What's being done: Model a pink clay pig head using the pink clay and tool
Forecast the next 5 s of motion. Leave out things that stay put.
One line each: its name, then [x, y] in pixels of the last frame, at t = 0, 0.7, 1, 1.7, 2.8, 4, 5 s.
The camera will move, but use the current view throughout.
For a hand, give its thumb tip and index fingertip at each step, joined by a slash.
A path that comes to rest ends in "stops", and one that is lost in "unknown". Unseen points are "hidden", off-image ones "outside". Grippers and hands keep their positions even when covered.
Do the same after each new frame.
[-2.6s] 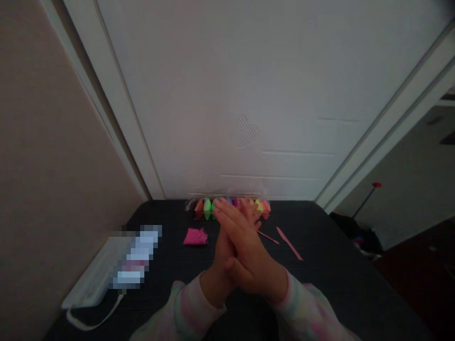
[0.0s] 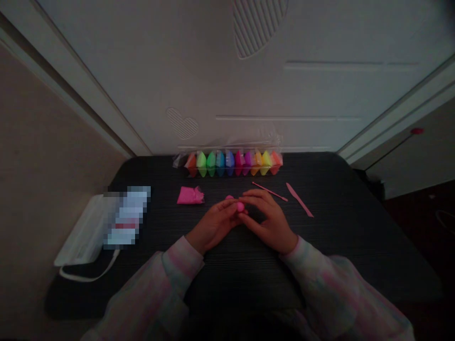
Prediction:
smooth pink clay piece: [240, 207] [242, 209] [242, 209] [243, 210] [245, 211] [246, 212] [243, 216]
left hand: [239, 206]/[242, 206] [239, 207]/[245, 209] [239, 207]/[245, 209] [242, 208]/[248, 211] [243, 210]/[249, 211] [247, 213]/[252, 213] [250, 224]/[253, 215]
right hand: [242, 215]/[237, 202] [240, 216]/[238, 206] [240, 217]/[238, 206] [239, 217]/[235, 207] [240, 217]/[235, 210] stops

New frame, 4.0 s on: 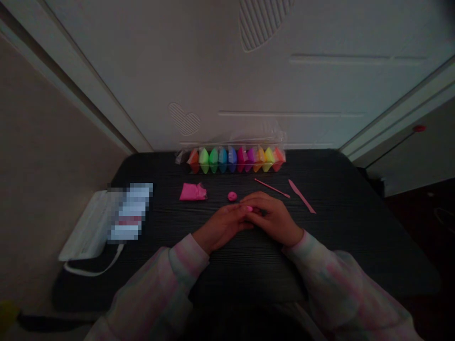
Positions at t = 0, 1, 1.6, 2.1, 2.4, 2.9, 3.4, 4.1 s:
smooth pink clay piece: [249, 208] [246, 212] [246, 213] [245, 214] [245, 214] [245, 215] [248, 206] [244, 198]
left hand: [250, 209]/[255, 210] [254, 220]/[256, 211] [252, 219]/[255, 216] [253, 219]/[255, 218] [252, 219]/[254, 218] [252, 218]/[257, 215] [250, 209]/[254, 204] [245, 204]/[243, 197]
right hand: [244, 212]/[239, 209] [247, 213]/[238, 208] [246, 216]/[236, 210] [245, 217]/[236, 210] [245, 216]/[236, 210] [245, 216]/[236, 211] [245, 211]/[239, 202] [246, 203]/[243, 193]

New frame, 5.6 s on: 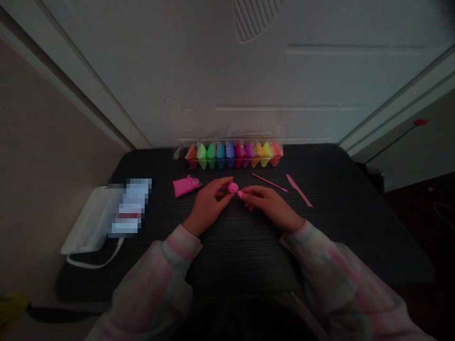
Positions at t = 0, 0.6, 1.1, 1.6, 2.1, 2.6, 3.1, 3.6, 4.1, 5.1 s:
smooth pink clay piece: [240, 194] [240, 194] [240, 195] [245, 192] [251, 185] [251, 185] [242, 193] [233, 189] [249, 191] [242, 208]
left hand: [233, 195]/[234, 180] [233, 195]/[234, 182] [233, 194]/[234, 181] [232, 194]/[234, 183] [231, 197]/[234, 187] [230, 200]/[234, 185] [231, 195]/[233, 184] [232, 194]/[234, 190] [229, 191]/[233, 186] [247, 210]/[251, 207]
right hand: [241, 196]/[238, 196] [241, 197]/[237, 195] [240, 198]/[238, 196] [243, 194]/[247, 190] [247, 187]/[248, 185] [248, 186]/[249, 185] [243, 199]/[240, 184] [242, 206]/[243, 186] [247, 197]/[244, 188] [239, 209]/[230, 200]

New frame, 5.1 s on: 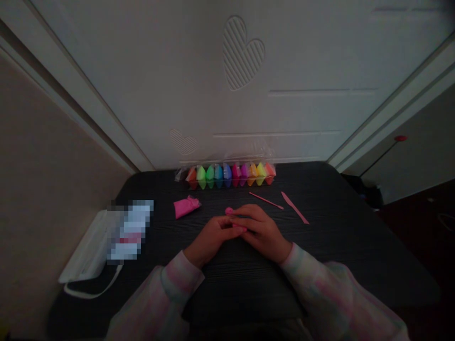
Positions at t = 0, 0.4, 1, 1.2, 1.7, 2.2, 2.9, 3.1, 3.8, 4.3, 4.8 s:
smooth pink clay piece: [240, 227] [239, 228] [239, 230] [239, 231] [237, 228] [234, 223] [237, 216] [237, 216] [238, 220] [235, 212] [236, 215]
left hand: [245, 230]/[248, 227] [244, 232]/[247, 231] [246, 235]/[247, 234] [246, 237]/[245, 237] [244, 235]/[247, 234] [240, 226]/[244, 224] [240, 224]/[237, 214] [238, 219]/[240, 218] [241, 223]/[240, 224] [237, 217]/[237, 217] [238, 217]/[237, 213]
right hand: [237, 229]/[228, 220] [237, 230]/[227, 222] [237, 233]/[227, 227] [236, 234]/[228, 228] [237, 233]/[228, 222] [240, 229]/[232, 216] [237, 219]/[235, 215] [238, 218]/[237, 213] stops

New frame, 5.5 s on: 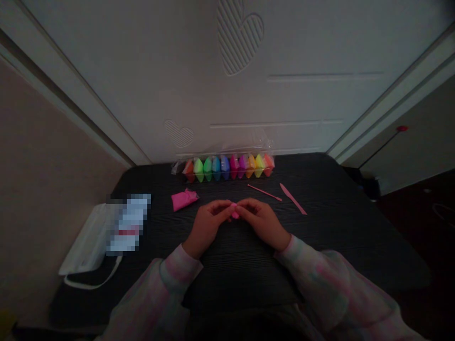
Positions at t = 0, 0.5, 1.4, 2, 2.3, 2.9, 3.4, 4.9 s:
left hand: [236, 207]/[236, 205] [234, 207]/[234, 206] [242, 216]/[242, 217] [238, 210]/[238, 208] [237, 208]/[237, 209] [236, 208]/[236, 208] [236, 208]/[236, 208] [226, 209]/[229, 193]

